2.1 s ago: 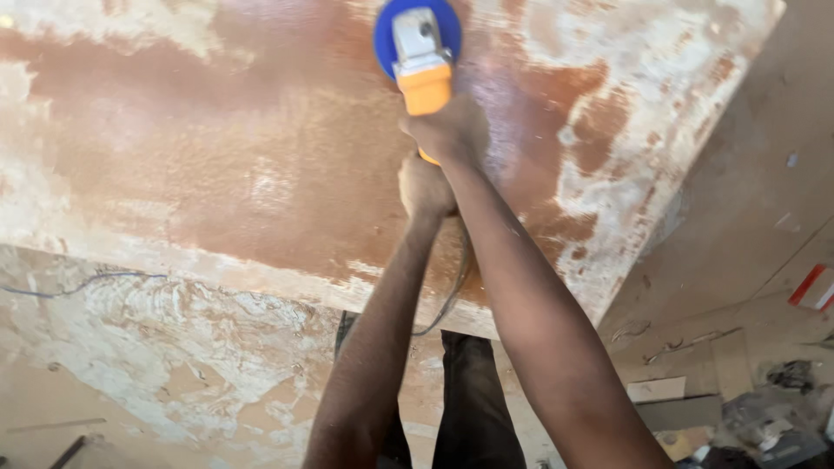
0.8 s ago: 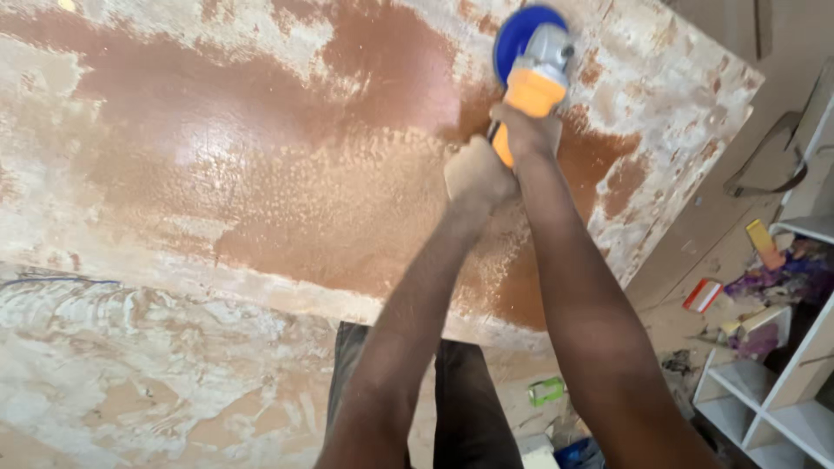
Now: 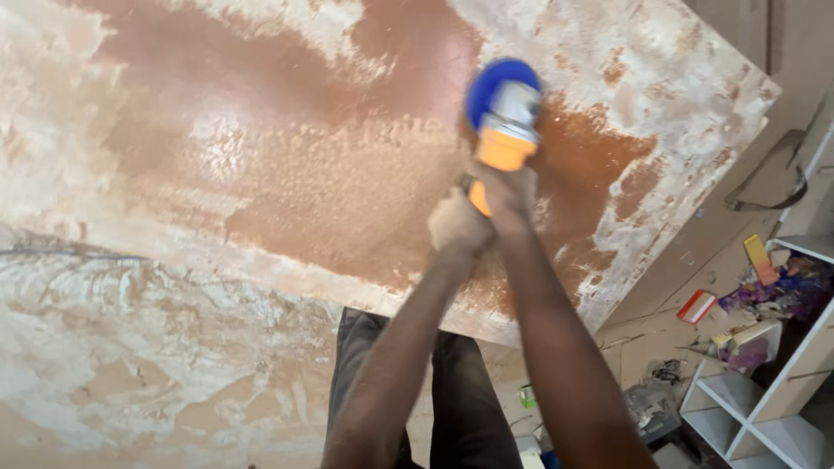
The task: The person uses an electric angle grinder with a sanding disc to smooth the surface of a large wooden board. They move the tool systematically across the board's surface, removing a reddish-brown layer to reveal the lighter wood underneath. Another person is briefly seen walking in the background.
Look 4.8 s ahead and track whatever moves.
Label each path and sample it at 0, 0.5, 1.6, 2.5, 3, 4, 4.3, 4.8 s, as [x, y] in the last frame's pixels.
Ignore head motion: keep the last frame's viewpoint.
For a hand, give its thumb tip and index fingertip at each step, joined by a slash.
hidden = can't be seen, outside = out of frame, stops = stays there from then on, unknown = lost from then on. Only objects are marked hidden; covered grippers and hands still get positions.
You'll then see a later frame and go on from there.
orange angle grinder with blue disc: [506, 138] [425, 68] [459, 85] [390, 131] [513, 137] [517, 166] [482, 153] [488, 170]
left hand: [491, 210]/[462, 194] [433, 163]/[406, 146] [468, 174]/[434, 159] [426, 200]/[404, 207] [513, 212]/[489, 204] [516, 232]/[492, 233] [508, 223]/[466, 199] [496, 229]/[476, 235]
right hand: [473, 162]/[484, 149] [391, 99]/[414, 93] [432, 124]/[453, 122] [369, 167]/[383, 153] [480, 166]/[497, 161] [503, 199]/[514, 194] [468, 188]/[483, 183] [466, 204]/[477, 192]

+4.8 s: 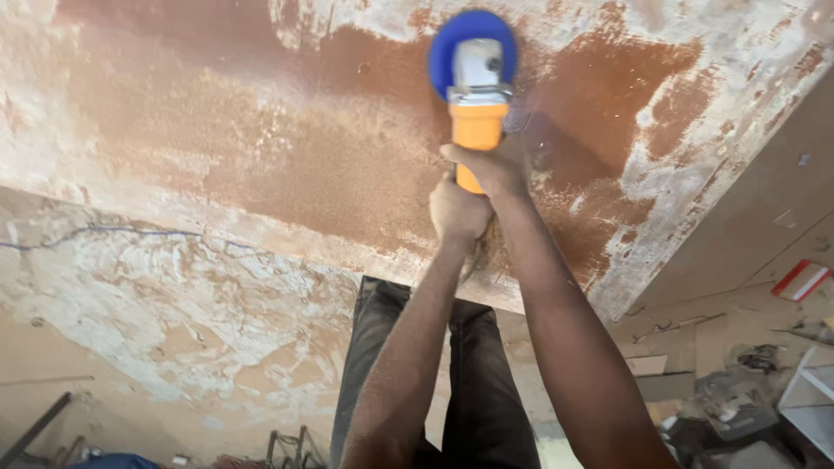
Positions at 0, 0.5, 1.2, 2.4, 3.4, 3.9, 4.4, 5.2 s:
orange angle grinder with blue disc: [477, 111] [387, 83] [435, 127] [465, 70] [556, 86] [595, 130] [642, 134] [578, 218]
left hand: [493, 181]/[474, 190] [415, 161]/[396, 157] [455, 195]/[434, 190] [482, 151]/[457, 155] [552, 174]/[521, 171] [583, 214]/[557, 201] [610, 206]/[584, 185] [558, 284]/[532, 261]
right hand: [448, 151]/[464, 137] [366, 131]/[378, 121] [407, 166]/[424, 153] [439, 119]/[460, 115] [523, 125]/[536, 114] [560, 165]/[572, 149] [601, 143]/[607, 138] [557, 237]/[576, 228]

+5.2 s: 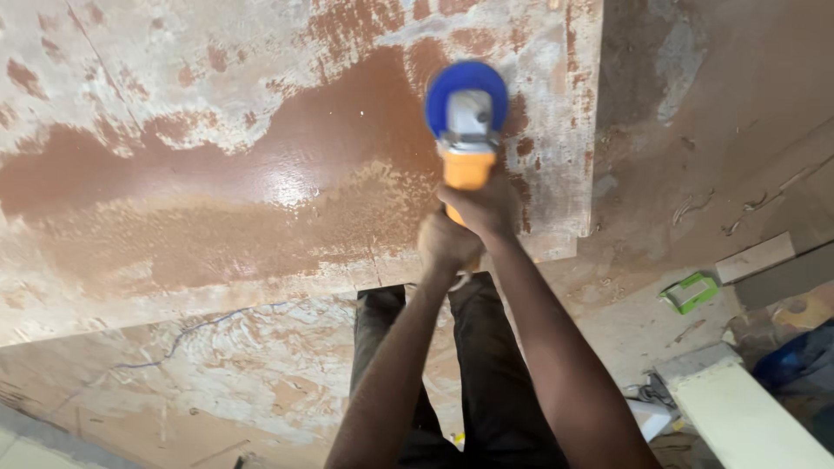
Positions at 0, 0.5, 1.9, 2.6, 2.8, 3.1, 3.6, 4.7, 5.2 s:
orange angle grinder with blue disc: [467, 155] [461, 60] [500, 82] [373, 132] [447, 155] [404, 127] [455, 131] [478, 184] [499, 242]
left hand: [484, 229]/[456, 217] [484, 149]/[456, 152] [481, 181]/[461, 152] [407, 202]/[386, 202] [448, 228]/[420, 210] [417, 208]/[397, 203] [441, 215]/[409, 187] [484, 254]/[463, 232] [502, 305]/[477, 281]
right hand: [439, 188]/[468, 166] [433, 110]/[458, 100] [461, 114]/[484, 103] [352, 174]/[373, 161] [413, 187]/[427, 175] [382, 168]/[402, 158] [418, 158]/[439, 151] [449, 213]/[472, 196] [469, 269]/[484, 260]

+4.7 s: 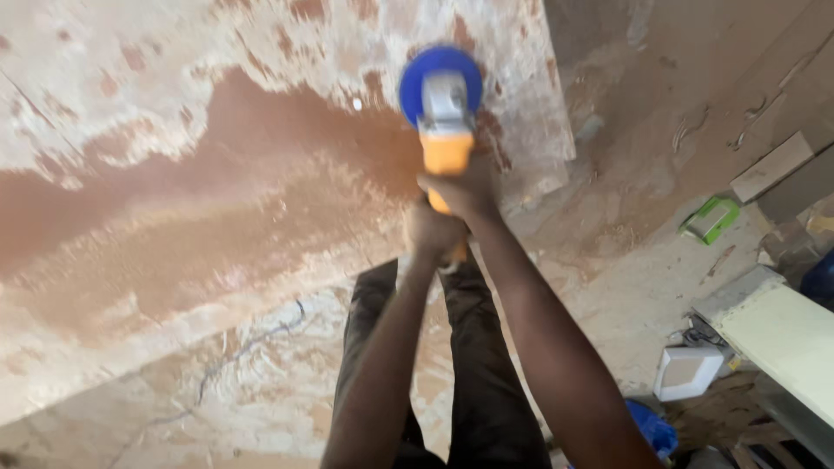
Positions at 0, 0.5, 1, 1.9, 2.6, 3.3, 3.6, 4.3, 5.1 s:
orange angle grinder with blue disc: [446, 138] [485, 197] [508, 206] [474, 207] [418, 250] [462, 206] [364, 236] [219, 296] [264, 284]
left hand: [470, 210]/[444, 194] [504, 262]/[475, 245] [519, 269]/[492, 255] [483, 272]/[457, 261] [439, 310]/[424, 296] [469, 276]/[450, 270] [405, 279]/[393, 279] [279, 321]/[284, 324] [299, 334]/[296, 327]
right hand: [423, 175]/[444, 154] [461, 232]/[476, 220] [480, 239]/[493, 231] [451, 237]/[459, 226] [398, 283]/[403, 266] [445, 239]/[455, 221] [364, 274]/[367, 252] [225, 337]/[232, 309] [274, 313]/[274, 291]

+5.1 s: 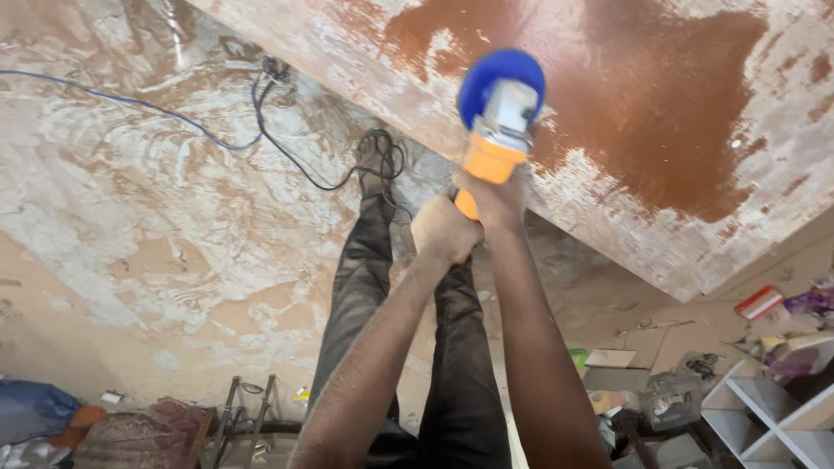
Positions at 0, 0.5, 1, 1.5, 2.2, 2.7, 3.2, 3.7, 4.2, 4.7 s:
orange angle grinder with blue disc: [496, 147] [471, 103] [413, 81] [436, 64] outside [429, 6] outside outside [378, 22] outside
left hand: [484, 221]/[461, 206] [466, 195]/[432, 168] [436, 167]/[411, 163] [434, 160]/[409, 146] [416, 111]/[393, 97] [415, 128]/[387, 113] [354, 49]/[333, 45] [411, 111]/[381, 97] [404, 123]/[376, 119] outside/[371, 6]
right hand: [461, 174]/[475, 156] [432, 138]/[443, 124] [393, 156]/[407, 141] [392, 129]/[402, 113] [361, 64]/[372, 46] [379, 68]/[399, 51] [292, 2]/[315, 1] [374, 56]/[387, 39] [347, 85]/[366, 65] outside

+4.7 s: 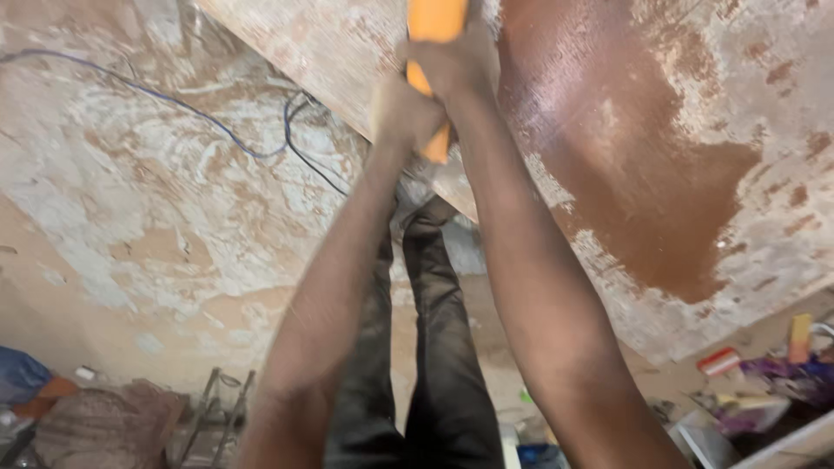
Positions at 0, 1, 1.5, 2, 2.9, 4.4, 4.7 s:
orange angle grinder with blue disc: [438, 18] outside outside [571, 61] [586, 154] [482, 86] [532, 153]
left hand: [455, 102]/[435, 100] [470, 63]/[435, 32] outside [519, 149]/[496, 116] [533, 224]/[513, 191] [469, 175]/[447, 160] [492, 228]/[475, 188]
right hand: [413, 64]/[440, 42] outside outside [507, 102]/[521, 98] [525, 174]/[537, 172] [438, 129]/[451, 125] [483, 180]/[492, 170]

